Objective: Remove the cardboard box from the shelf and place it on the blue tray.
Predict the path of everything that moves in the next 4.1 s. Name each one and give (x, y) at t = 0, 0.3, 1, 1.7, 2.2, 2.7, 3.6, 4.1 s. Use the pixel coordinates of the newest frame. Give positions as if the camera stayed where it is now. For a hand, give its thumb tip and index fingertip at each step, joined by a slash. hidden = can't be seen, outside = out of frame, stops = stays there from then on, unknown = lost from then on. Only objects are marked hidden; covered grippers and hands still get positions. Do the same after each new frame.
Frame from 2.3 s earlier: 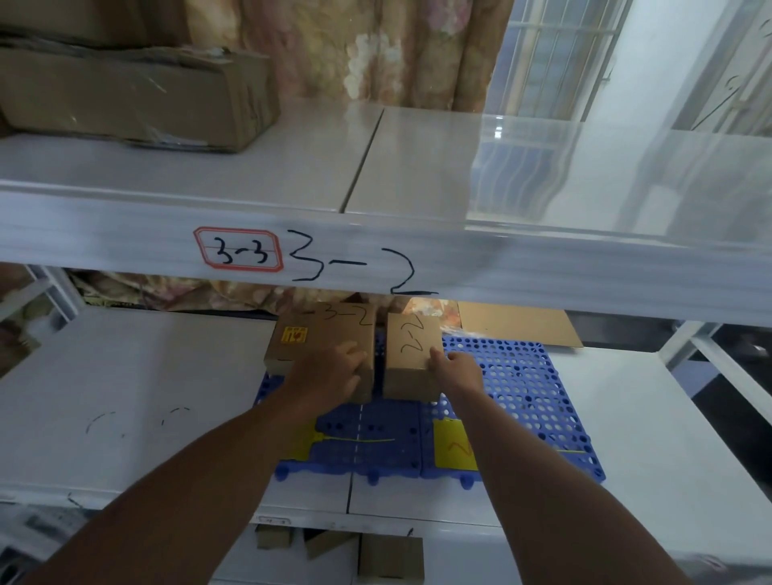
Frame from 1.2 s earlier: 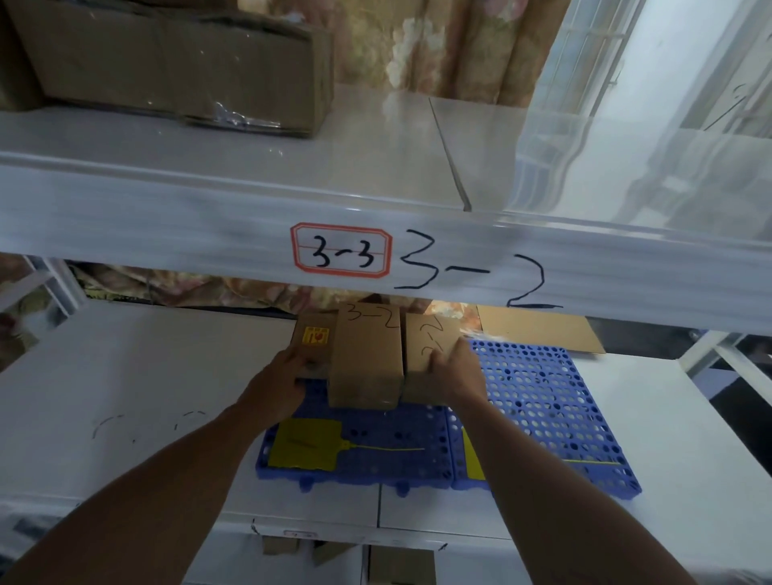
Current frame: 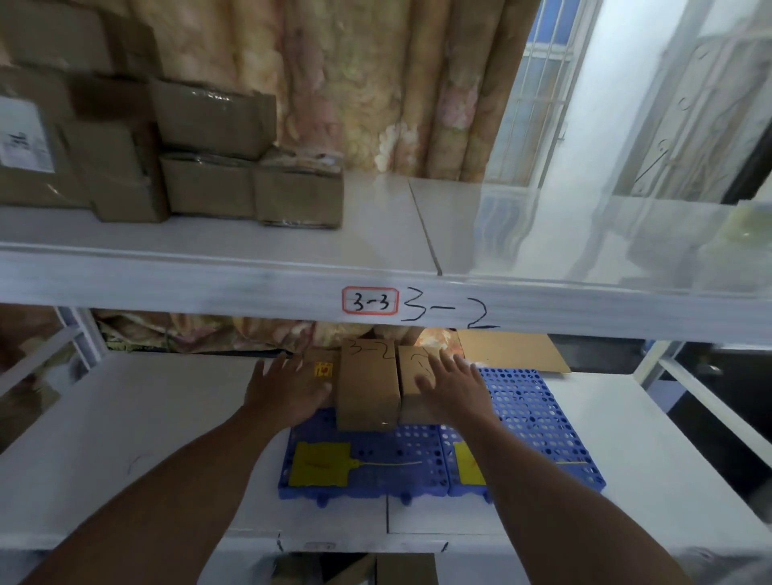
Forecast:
left hand: (329, 381)/(317, 349) (342, 380)/(330, 333) outside unknown
right hand: (418, 373)/(431, 349) (363, 382)/(384, 342) outside/(116, 377) outside outside outside outside unknown

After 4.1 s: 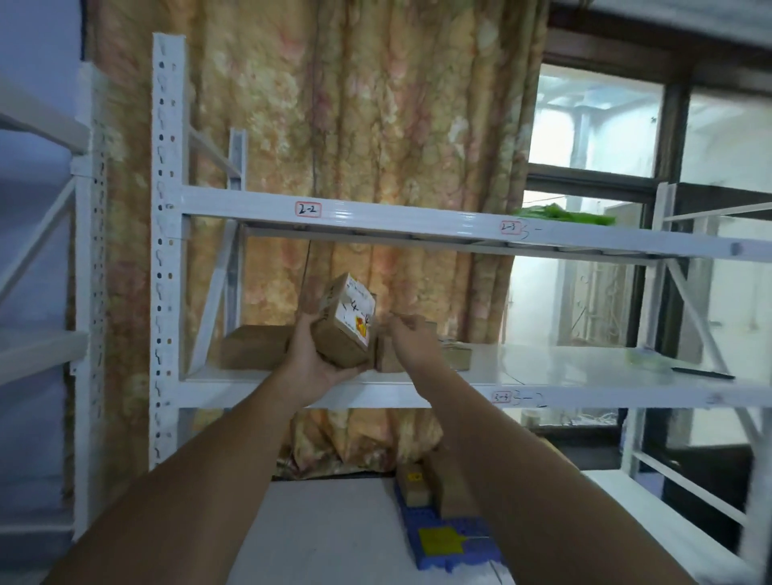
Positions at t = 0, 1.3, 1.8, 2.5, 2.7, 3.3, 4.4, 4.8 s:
small box with white 4-4 label: (345, 320) (497, 471) (447, 453) (417, 460) (413, 466) stops
left hand: (325, 313)/(354, 324) (494, 458)/(489, 460) (449, 457)/(440, 444) (410, 464)/(403, 455) (403, 470)/(401, 464) (411, 473)/(412, 469) (449, 452)/(432, 440) (402, 434)/(376, 422)
right hand: (389, 316)/(389, 323) (511, 458)/(511, 469) (462, 448)/(464, 446) (431, 473)/(429, 461) (421, 478)/(423, 462) (432, 480)/(431, 469) (439, 460)/(432, 450) (393, 443)/(402, 426)

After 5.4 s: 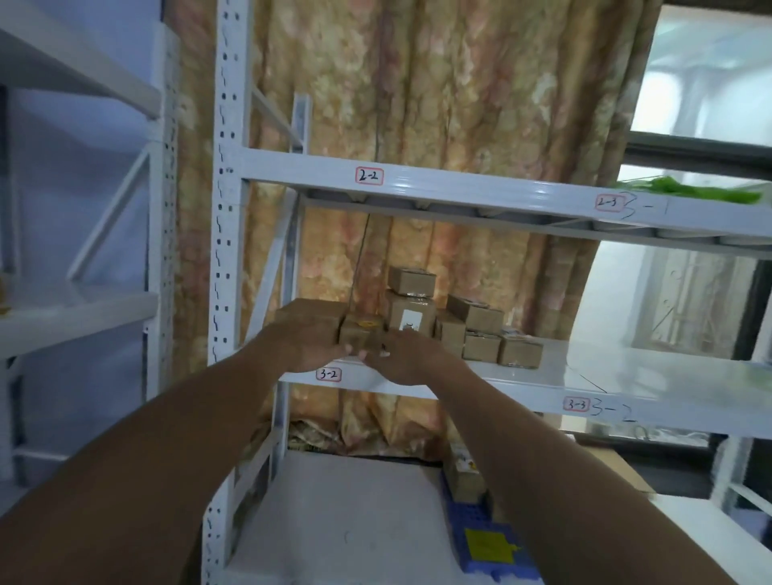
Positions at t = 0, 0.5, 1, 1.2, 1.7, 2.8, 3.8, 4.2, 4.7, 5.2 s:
flat cardboard box marked 4-3: (310, 316) (310, 316) (312, 319) (310, 318) (304, 309) (573, 407) (553, 469) (525, 451) (497, 457) (494, 460)
left hand: (350, 344)/(333, 325) (319, 312)/(305, 291) (310, 302)/(302, 299) (307, 304)/(300, 299) (302, 298)/(272, 285) (580, 421)/(529, 386) (546, 494)/(529, 466) (519, 462)/(509, 443) (481, 452)/(475, 437) (475, 461)/(465, 442)
right hand: (358, 351)/(373, 338) (320, 316)/(344, 296) (324, 308)/(340, 316) (323, 311)/(336, 321) (320, 305)/(327, 312) (625, 415)/(618, 402) (589, 481)/(586, 467) (556, 464)/(549, 451) (531, 466)/(523, 455) (519, 471)/(514, 460)

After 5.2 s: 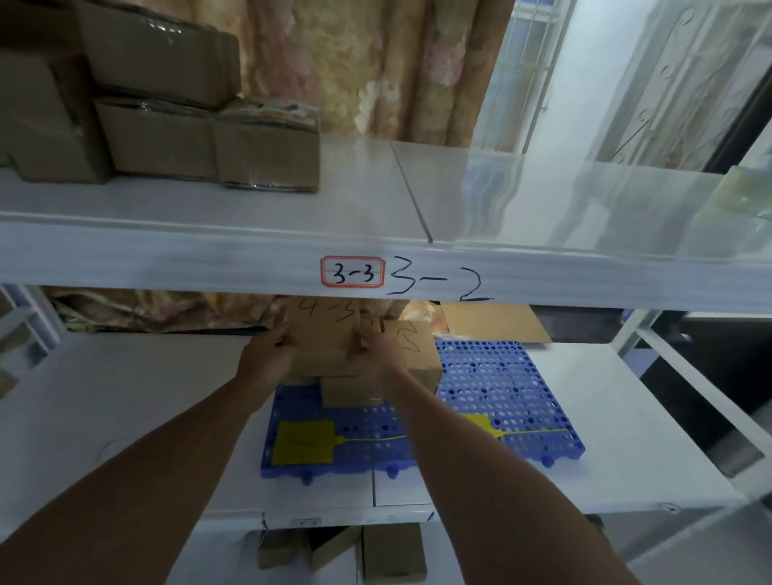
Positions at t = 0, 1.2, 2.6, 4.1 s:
left hand: (288, 344)/(283, 317) (211, 361)/(219, 311) outside outside
right hand: (348, 355)/(350, 338) (225, 358)/(276, 317) outside outside

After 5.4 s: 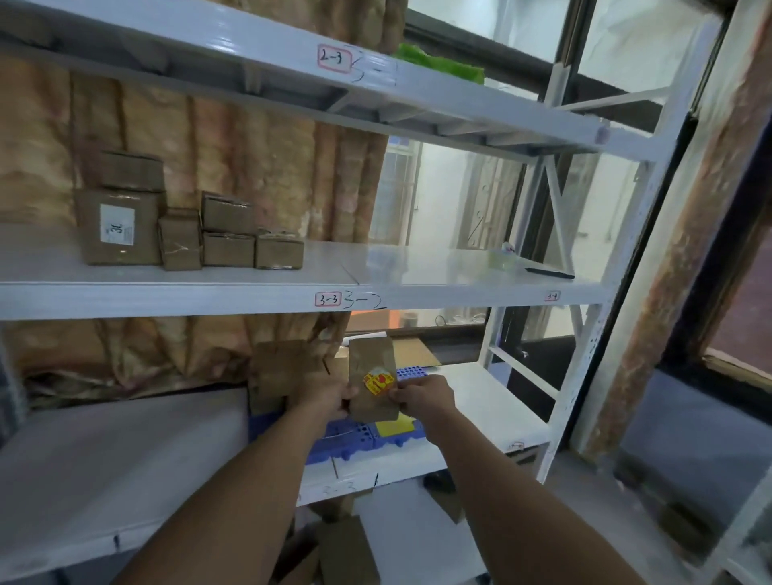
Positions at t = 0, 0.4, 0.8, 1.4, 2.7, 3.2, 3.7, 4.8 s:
box with yellow diamond sticker: (373, 379) (343, 351) (341, 354) (342, 370) (338, 370) (336, 361) stops
left hand: (359, 392)/(352, 390) (331, 357)/(325, 355) (332, 350)/(333, 356) (331, 364)/(333, 367) (341, 363)/(339, 362) (332, 356)/(316, 359) (203, 328)/(178, 327) (91, 175)/(87, 165)
right hand: (388, 391)/(392, 388) (355, 361)/(357, 361) (351, 352)/(355, 357) (359, 366)/(363, 368) (361, 358)/(359, 354) (316, 370)/(323, 368) (193, 330)/(218, 312) (84, 177)/(134, 163)

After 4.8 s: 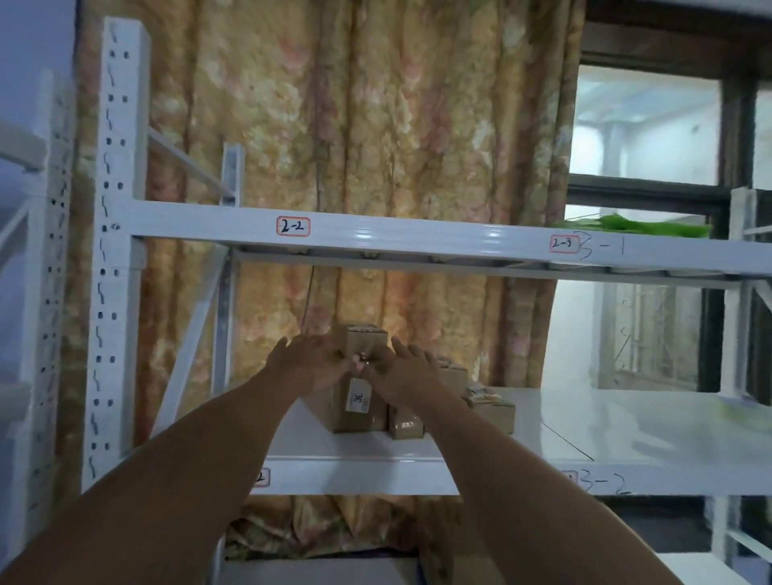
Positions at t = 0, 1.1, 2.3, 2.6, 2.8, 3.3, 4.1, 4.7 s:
small box with white and yellow label: (364, 341) (399, 329) (734, 445) outside outside (658, 559) (598, 575) (575, 572)
left hand: (360, 359)/(345, 345) (392, 325)/(393, 334) (755, 468)/(741, 459) outside outside (674, 577)/(668, 575) outside outside/(591, 583)
right hand: (358, 361)/(379, 341) (421, 328)/(419, 325) outside outside outside (702, 573)/(698, 568) (634, 582)/(629, 582) (610, 580)/(605, 581)

